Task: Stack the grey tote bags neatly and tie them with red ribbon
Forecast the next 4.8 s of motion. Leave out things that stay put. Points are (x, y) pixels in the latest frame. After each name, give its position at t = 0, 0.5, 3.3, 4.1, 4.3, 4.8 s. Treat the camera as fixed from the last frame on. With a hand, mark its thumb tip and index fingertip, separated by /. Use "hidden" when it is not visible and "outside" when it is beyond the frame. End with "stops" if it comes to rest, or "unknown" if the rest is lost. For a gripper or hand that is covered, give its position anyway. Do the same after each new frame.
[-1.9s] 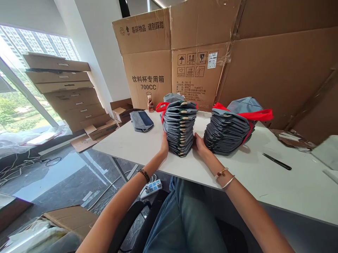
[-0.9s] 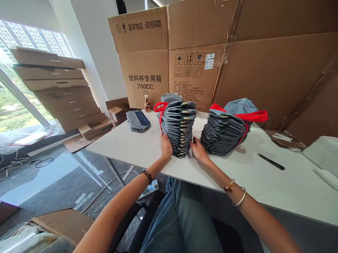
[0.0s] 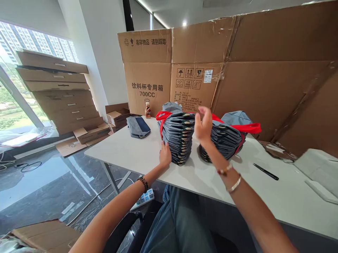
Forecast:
grey tote bag bundle tied with red ribbon: (177, 134) (174, 134) (153, 141) (151, 142) (153, 142) (161, 142)
left hand: (166, 142)/(165, 140) (166, 144)/(164, 141) (116, 160)/(122, 155) (129, 122)/(144, 127) (128, 135)/(141, 134) (141, 142)/(151, 139)
right hand: (197, 113)/(197, 108) (173, 120)/(175, 119) (182, 129)/(183, 127) (164, 131)/(171, 127) (166, 144)/(172, 140) (181, 141)/(172, 141)

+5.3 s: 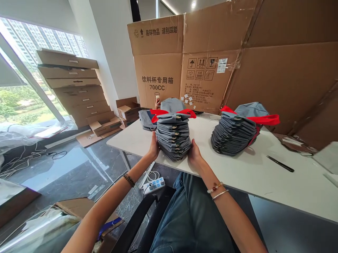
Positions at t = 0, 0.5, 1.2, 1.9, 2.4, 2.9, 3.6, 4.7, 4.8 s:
left hand: (153, 132)/(164, 130) (160, 131)/(169, 130) (163, 141)/(168, 148) (167, 144)/(173, 146) (171, 134)/(163, 126) (163, 135)/(161, 128) (161, 127)/(163, 123) (167, 127)/(165, 120) (166, 127)/(165, 120)
right hand: (193, 138)/(183, 138) (194, 140)/(187, 138) (194, 151)/(189, 152) (189, 147)/(182, 150) (196, 138)/(194, 133) (194, 141)/(190, 136) (195, 133)/(188, 130) (193, 125)/(188, 124) (193, 124)/(188, 124)

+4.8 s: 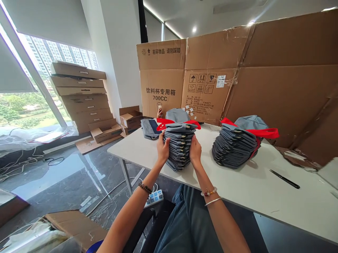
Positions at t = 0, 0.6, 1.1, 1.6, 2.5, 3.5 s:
left hand: (169, 137)/(167, 130) (170, 132)/(170, 131) (171, 125)/(171, 126) (171, 126)/(167, 123) (170, 133)/(176, 127) (189, 152)/(185, 141)
right hand: (195, 135)/(190, 135) (196, 133)/(188, 137) (193, 124)/(188, 125) (193, 124)/(192, 122) (186, 136)/(176, 129) (181, 132)/(172, 129)

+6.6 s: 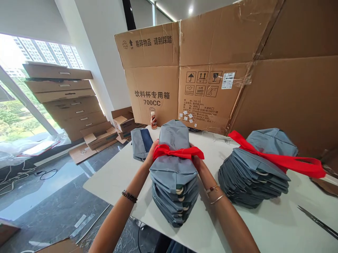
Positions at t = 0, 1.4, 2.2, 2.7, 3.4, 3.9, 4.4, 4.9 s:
grey tote bag bundle tied with red ribbon: (175, 171) (174, 174) (174, 174) (174, 174) (171, 173) (169, 171) (171, 173) (179, 160)
grey tote bag bundle tied with red ribbon: (256, 169) (256, 169) (269, 173) outside (272, 176) (256, 169) (257, 170) (258, 171)
left hand: (152, 137)/(158, 136) (181, 179)/(191, 167) (277, 200)/(267, 175) outside/(326, 204) (181, 160)/(179, 151) (175, 150)/(175, 151) (191, 150)/(177, 152) (196, 138)/(186, 141)
right hand: (199, 138)/(194, 131) (195, 115)/(194, 106) (265, 146)/(260, 140) (312, 135)/(303, 121) (275, 155)/(264, 151) (257, 153)/(259, 155) unknown

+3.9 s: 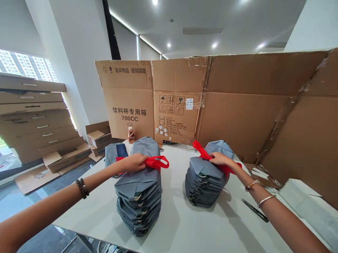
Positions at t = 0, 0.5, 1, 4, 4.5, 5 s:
grey tote bag bundle tied with red ribbon: (140, 185) (141, 186) (149, 173) (160, 159) stops
grey tote bag bundle tied with red ribbon: (208, 174) (206, 174) (204, 175) (194, 165) stops
left hand: (145, 164)/(146, 165) (158, 162)/(146, 165) (163, 152)/(155, 154) (121, 149)/(114, 147) unknown

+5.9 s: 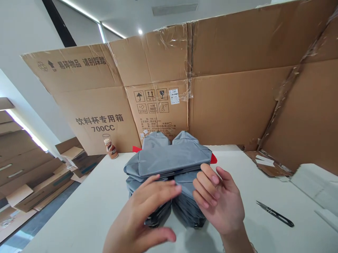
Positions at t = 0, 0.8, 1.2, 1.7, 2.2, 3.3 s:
left hand: (177, 239)/(180, 187) (185, 209)/(184, 185) (184, 197)/(186, 182) (187, 205)/(183, 187) (192, 212)/(185, 188) (181, 198)/(184, 186)
right hand: (215, 166)/(219, 187) (192, 173)/(188, 177) (191, 180)/(189, 179) (191, 184)/(190, 187) (191, 190)/(192, 195) (190, 188)/(191, 191)

